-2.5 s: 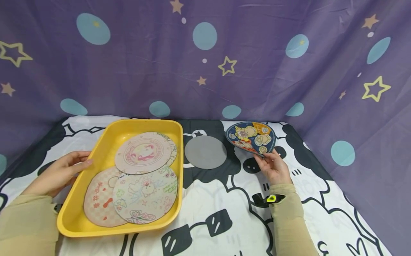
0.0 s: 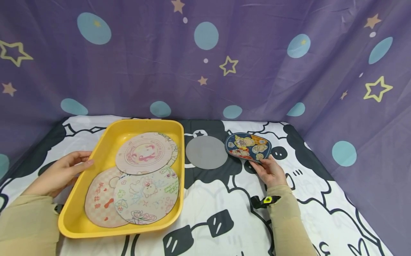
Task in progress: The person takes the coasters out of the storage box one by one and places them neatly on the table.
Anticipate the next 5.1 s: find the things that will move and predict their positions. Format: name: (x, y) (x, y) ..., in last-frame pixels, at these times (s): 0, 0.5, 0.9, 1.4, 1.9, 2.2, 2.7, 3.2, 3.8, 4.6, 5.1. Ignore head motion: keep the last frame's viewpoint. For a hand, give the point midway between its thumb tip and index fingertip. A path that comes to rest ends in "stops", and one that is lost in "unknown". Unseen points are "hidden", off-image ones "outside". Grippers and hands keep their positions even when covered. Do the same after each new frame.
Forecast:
right hand: (259, 156) (257, 155) (257, 156) (260, 157) (261, 156) (264, 156) (266, 156) (266, 153) (263, 147) (256, 142) (251, 140)

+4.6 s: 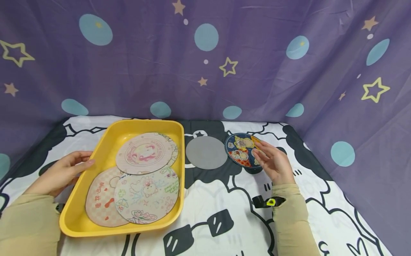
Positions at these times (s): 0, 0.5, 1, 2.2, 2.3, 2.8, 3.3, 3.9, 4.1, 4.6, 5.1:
right hand: (256, 142) (250, 140) (246, 140) (217, 140) (216, 139) (206, 134) (195, 128) (180, 122) (176, 121) (169, 120) (159, 123)

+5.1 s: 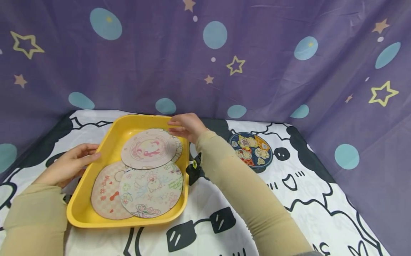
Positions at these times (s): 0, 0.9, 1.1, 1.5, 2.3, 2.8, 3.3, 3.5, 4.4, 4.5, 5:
right hand: (165, 119) (168, 125) (168, 125) (165, 127) (162, 134) (164, 134) (166, 132) (166, 132) (165, 136) (166, 136) (156, 138)

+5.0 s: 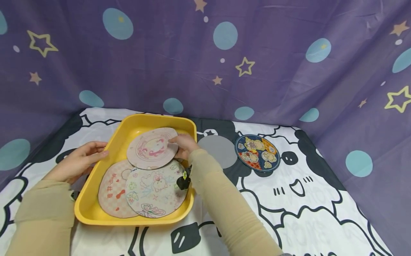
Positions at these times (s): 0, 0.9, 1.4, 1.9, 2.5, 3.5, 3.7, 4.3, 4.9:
pale pink coaster with ring pattern: (153, 148) (152, 143) (153, 140) (151, 135) (152, 131) (160, 111) (165, 110) (180, 111) (192, 118)
right hand: (163, 138) (160, 137) (161, 134) (162, 130) (165, 127) (177, 113) (183, 113) (198, 115) (209, 121)

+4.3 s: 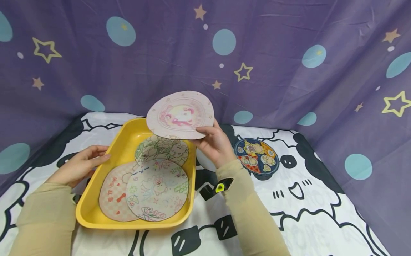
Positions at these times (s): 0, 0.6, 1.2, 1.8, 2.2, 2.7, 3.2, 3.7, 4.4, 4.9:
pale pink coaster with ring pattern: (180, 115) (192, 122) (209, 126) (221, 127) (232, 128) (241, 130) (252, 131) (262, 132) (276, 134) (283, 137)
right hand: (198, 119) (208, 125) (225, 130) (236, 133) (246, 135) (255, 137) (264, 137) (273, 139) (287, 140) (294, 143)

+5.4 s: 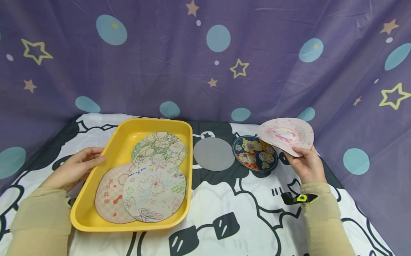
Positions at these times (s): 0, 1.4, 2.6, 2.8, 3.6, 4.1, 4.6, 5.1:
pale pink coaster with ring pattern: (286, 136) (298, 141) (294, 149) (294, 150) (293, 153) stops
right hand: (296, 141) (306, 146) (299, 151) (297, 153) (312, 162) (315, 159) (307, 154) (298, 149)

